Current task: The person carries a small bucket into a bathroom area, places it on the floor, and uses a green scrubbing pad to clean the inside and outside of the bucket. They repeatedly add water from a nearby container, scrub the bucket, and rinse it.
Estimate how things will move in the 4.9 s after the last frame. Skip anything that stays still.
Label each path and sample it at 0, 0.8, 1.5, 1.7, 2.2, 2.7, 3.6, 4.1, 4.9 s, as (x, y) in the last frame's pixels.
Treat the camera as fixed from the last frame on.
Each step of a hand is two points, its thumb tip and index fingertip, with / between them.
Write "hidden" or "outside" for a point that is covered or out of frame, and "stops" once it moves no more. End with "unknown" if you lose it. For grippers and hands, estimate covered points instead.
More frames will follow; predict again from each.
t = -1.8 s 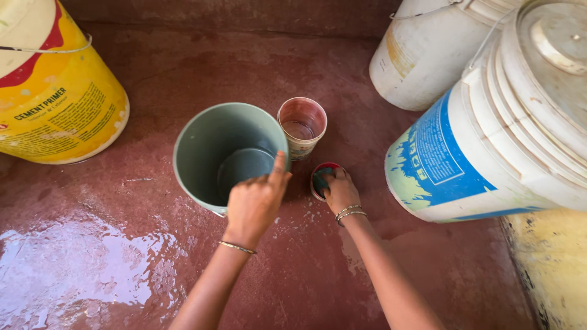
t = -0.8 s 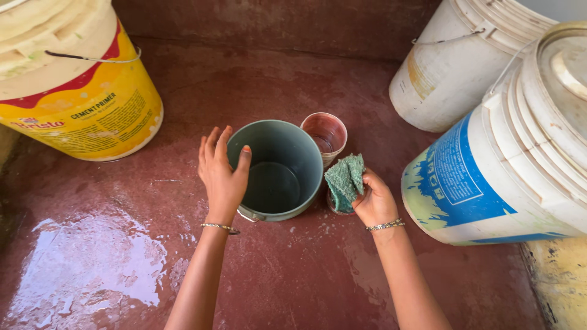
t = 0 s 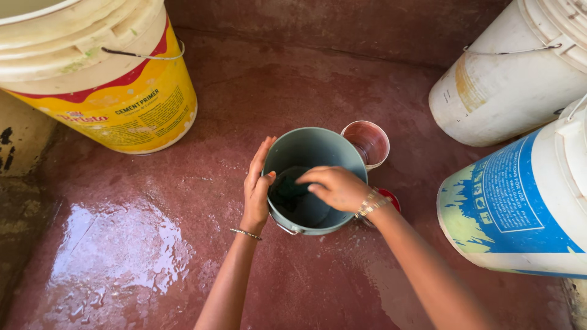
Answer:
green scrubbing pad: (289, 187) (285, 181) (309, 214) (315, 223) (290, 180) (299, 186) (311, 212) (322, 235) (296, 222)
left hand: (271, 176)/(268, 140) (277, 183)/(281, 146) (269, 176)/(279, 151) (268, 175)/(279, 151) (267, 180)/(281, 149) (268, 180)/(280, 150) stops
right hand: (311, 188)/(300, 182) (305, 203)/(285, 198) (337, 214)/(333, 218) (337, 221)/(320, 228) (323, 210)/(287, 198) (321, 222)/(296, 210) (308, 227)/(314, 219) (316, 246)/(329, 230) (323, 254)/(319, 226)

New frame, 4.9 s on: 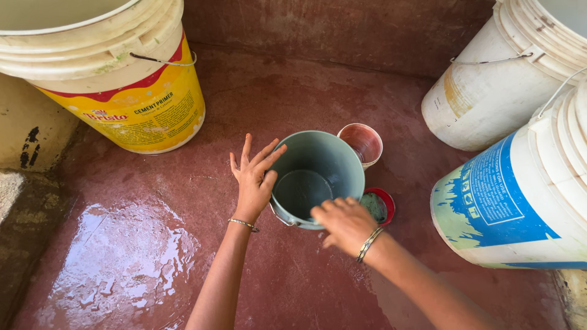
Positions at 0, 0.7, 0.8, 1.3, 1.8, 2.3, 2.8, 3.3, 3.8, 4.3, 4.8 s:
small grey-green bucket: (316, 180) (301, 164) (294, 165) (287, 174) (280, 175) (280, 174) (281, 174) (282, 176) (282, 182) (283, 182) (313, 196)
green scrubbing pad: (296, 214) (277, 204) (272, 204) (293, 218) (264, 219) (285, 172) (270, 169) (264, 166) (276, 157) (263, 157) hidden
left hand: (271, 173)/(286, 149) (276, 160)/(264, 129) (264, 161)/(261, 124) (245, 160)/(261, 128) (238, 162)/(246, 130) (243, 160)/(245, 132) (248, 158)/(247, 132) (247, 159)/(252, 135) (242, 174)/(257, 141) (242, 174)/(257, 142) (272, 181)/(290, 150)
right hand: (321, 245)/(318, 218) (275, 212)/(279, 193) (268, 209)/(272, 188) (306, 228)/(297, 212) (274, 226)/(266, 211) (286, 176)/(285, 163) (269, 201)/(255, 168) (265, 200)/(254, 171) (266, 193)/(268, 158) (254, 186)/(251, 155) (295, 216)/(282, 197)

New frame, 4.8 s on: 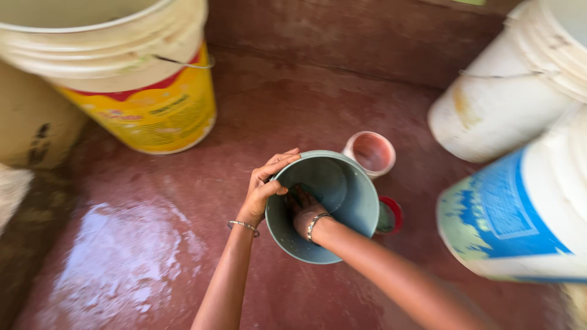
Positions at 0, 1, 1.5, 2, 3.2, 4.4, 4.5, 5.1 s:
small grey-green bucket: (321, 207) (489, 191) (467, 169) (356, 145) (287, 167) stops
green scrubbing pad: hidden hidden hidden (403, 172) (324, 248) stops
small white tub with reddish interior: (370, 154) (370, 154) (370, 154) (370, 154) (370, 154) (372, 156) (369, 152) (362, 130)
left hand: (280, 192)/(299, 160) (441, 159)/(445, 132) (409, 144)/(403, 120) (298, 147)/(291, 126) (244, 173)/(235, 161) (272, 173)/(250, 150) (269, 171)/(253, 148) (260, 172)/(248, 150)
right hand: (299, 225)/(287, 205) (432, 180)/(421, 162) (426, 182)/(422, 177) (405, 168)/(403, 152) (375, 191)/(368, 186) (379, 174)/(366, 162) (381, 174)/(362, 159) (368, 154)/(351, 143)

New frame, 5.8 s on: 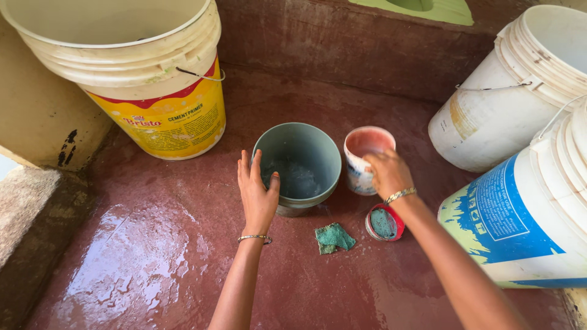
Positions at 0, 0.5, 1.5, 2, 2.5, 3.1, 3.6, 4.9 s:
small grey-green bucket: (296, 168) (295, 166) (308, 153) (290, 176) (296, 174) (309, 188) (316, 189) (279, 193)
small white tub with reddish interior: (369, 159) (359, 171) (362, 166) stops
left hand: (275, 175)/(258, 151) (272, 170)/(239, 151) (238, 156)/(231, 144) (234, 154)/(229, 143) (266, 171)/(258, 146) (294, 171)/(294, 154) (317, 183)/(320, 167) (225, 154)/(236, 149)
right hand: (376, 172)/(366, 160) (358, 188)/(361, 186) (314, 195)/(320, 180) (303, 210)/(304, 194) (301, 222)/(295, 214) (298, 216)/(302, 214) (280, 177)/(278, 170) (314, 188)/(323, 167)

